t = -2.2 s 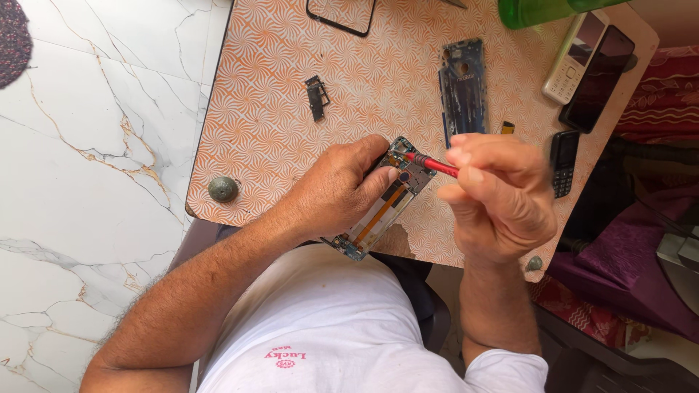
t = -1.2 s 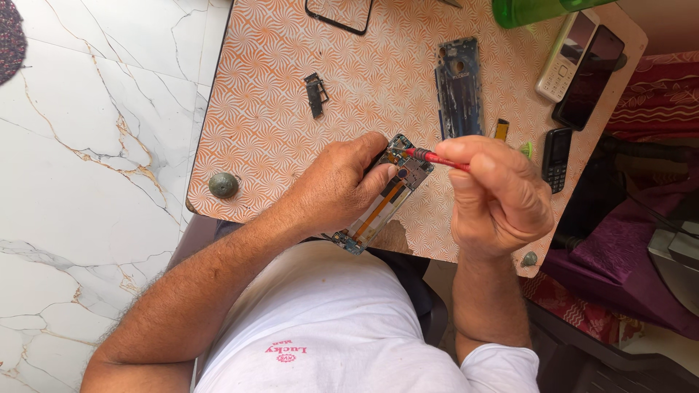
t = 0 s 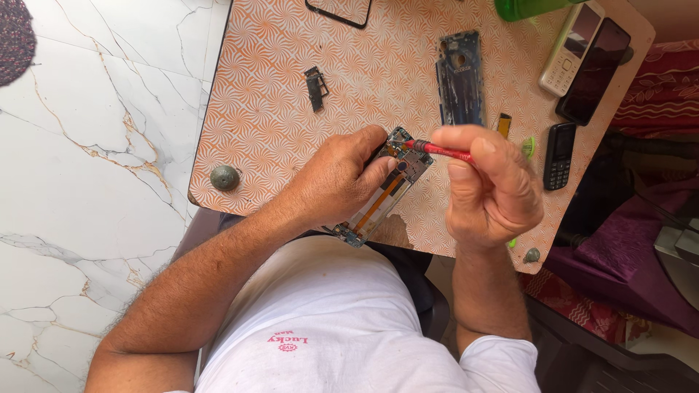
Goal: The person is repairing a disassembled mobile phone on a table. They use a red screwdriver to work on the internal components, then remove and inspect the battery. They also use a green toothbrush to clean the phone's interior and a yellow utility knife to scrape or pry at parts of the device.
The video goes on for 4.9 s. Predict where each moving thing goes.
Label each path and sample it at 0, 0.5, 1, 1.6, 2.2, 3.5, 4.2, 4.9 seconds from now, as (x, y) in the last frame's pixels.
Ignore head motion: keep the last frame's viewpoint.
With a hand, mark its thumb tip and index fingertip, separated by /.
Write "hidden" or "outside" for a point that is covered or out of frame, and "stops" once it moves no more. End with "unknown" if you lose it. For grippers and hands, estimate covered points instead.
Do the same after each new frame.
opened smartphone chassis: (380, 187) (380, 187) (376, 188) (373, 190) (379, 181) (378, 168) (381, 178) (384, 180)
red screwdriver: (436, 150) (452, 147) (417, 140) (399, 143) (446, 159) (453, 207) stops
yellow utility knife: hidden hidden (487, 226) (487, 226) (487, 226) (510, 195) (458, 191) (453, 187)
left hand: (395, 162)/(378, 160) (396, 161)/(380, 160) (394, 161)/(384, 154) (392, 162)/(386, 152) (389, 153)/(377, 150) (374, 155)/(382, 132) (379, 163)/(390, 138) (379, 166)/(394, 127)
right hand: (439, 172)/(474, 151) (471, 158)/(506, 140) (402, 139)/(398, 123) (392, 143)/(389, 134) (444, 162)/(444, 152) (503, 205)/(526, 180) (456, 199)/(450, 175) (455, 194)/(444, 172)

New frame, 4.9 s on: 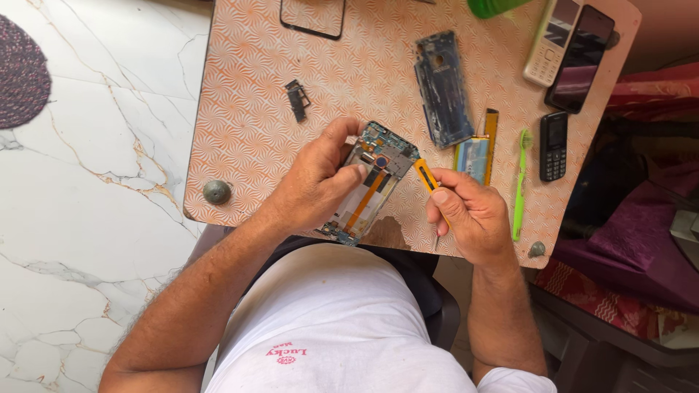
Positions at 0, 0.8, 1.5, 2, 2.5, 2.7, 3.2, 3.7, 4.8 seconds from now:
opened smartphone chassis: (366, 183) (364, 188) (364, 189) (359, 189) (361, 191) (361, 191) (360, 194) (356, 199) (378, 198)
yellow utility knife: (433, 186) (457, 179) (501, 166) stops
left hand: (360, 170)/(372, 132) (374, 174)/(384, 124) (373, 172)/(383, 122) (350, 182)/(361, 120) (351, 182)/(367, 134) (351, 182)/(367, 134) (350, 181)/(370, 132) (352, 171)/(374, 138) (364, 200)/(392, 173)
right hand: (439, 193)/(428, 172) (467, 189)/(462, 172) (402, 190)/(431, 144) (388, 181)/(399, 145) (387, 183)/(403, 148) (385, 184)/(402, 149) (386, 184)/(405, 149) (382, 188)/(404, 153) (409, 202)/(440, 163)

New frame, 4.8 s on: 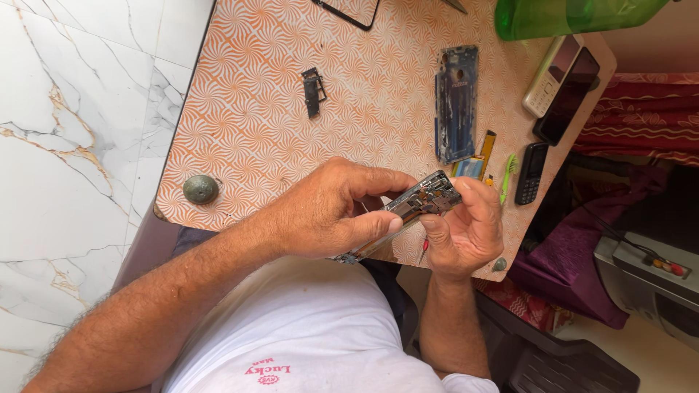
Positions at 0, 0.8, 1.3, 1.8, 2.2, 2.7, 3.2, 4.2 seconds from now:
left hand: (393, 223)/(419, 194) (391, 208)/(414, 187) (390, 208)/(413, 185) (389, 206)/(410, 186) (384, 203)/(402, 186) (388, 205)/(407, 184) (394, 214)/(412, 183) (393, 211)/(412, 190)
right hand: (425, 223)/(461, 187) (424, 235)/(464, 203) (425, 244)/(459, 205) (423, 241)/(458, 199) (417, 228)/(451, 190) (416, 219)/(450, 184) (421, 220)/(456, 186) (422, 241)/(459, 203)

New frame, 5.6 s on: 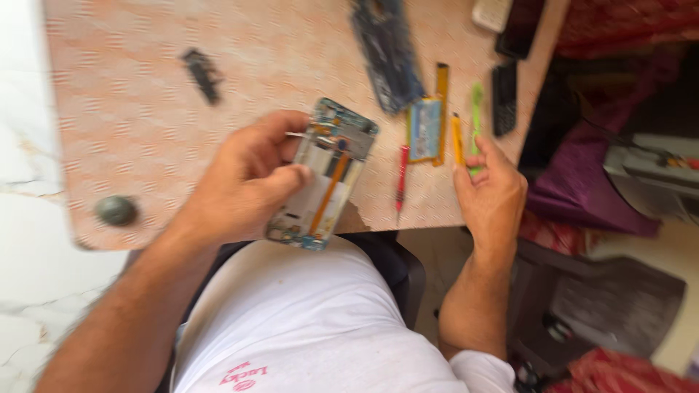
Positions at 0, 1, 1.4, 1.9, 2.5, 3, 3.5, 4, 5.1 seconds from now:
yellow utility knife: (459, 147) (338, 173) (331, 171) (325, 167) (325, 176) (324, 178) (322, 180) (322, 179) (438, 206)
left hand: (302, 174)/(323, 130) (305, 174)/(325, 115) (305, 174)/(326, 116) (306, 169)/(329, 121) (313, 159)/(326, 129) (313, 156)/(325, 132) (314, 157)/(326, 129) (314, 159)/(327, 130) (307, 176)/(328, 122)
right hand: (462, 167)/(483, 136) (351, 192)/(346, 160) (348, 190)/(343, 159) (344, 189)/(341, 163) (343, 190)/(348, 158) (343, 190)/(348, 164) (343, 189)/(349, 164) (346, 186)/(353, 161) (387, 163)/(400, 153)

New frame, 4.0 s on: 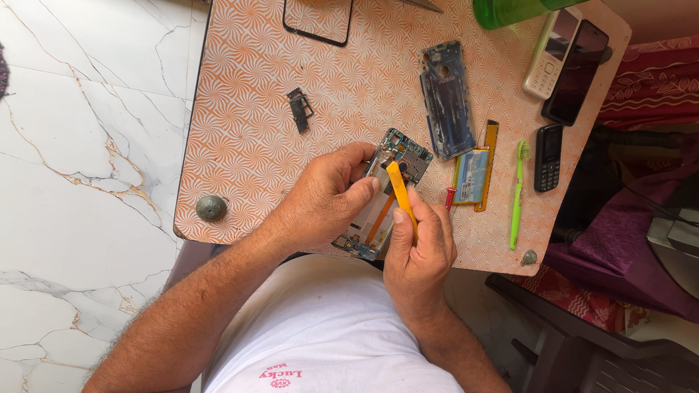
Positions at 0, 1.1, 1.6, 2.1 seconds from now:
yellow utility knife: (402, 196) (504, 225) stops
left hand: (375, 184)/(389, 161) (367, 197)/(391, 154) stops
right hand: (400, 211)/(410, 190) (439, 196)/(453, 188) (397, 163)/(403, 159) (404, 162)/(409, 158)

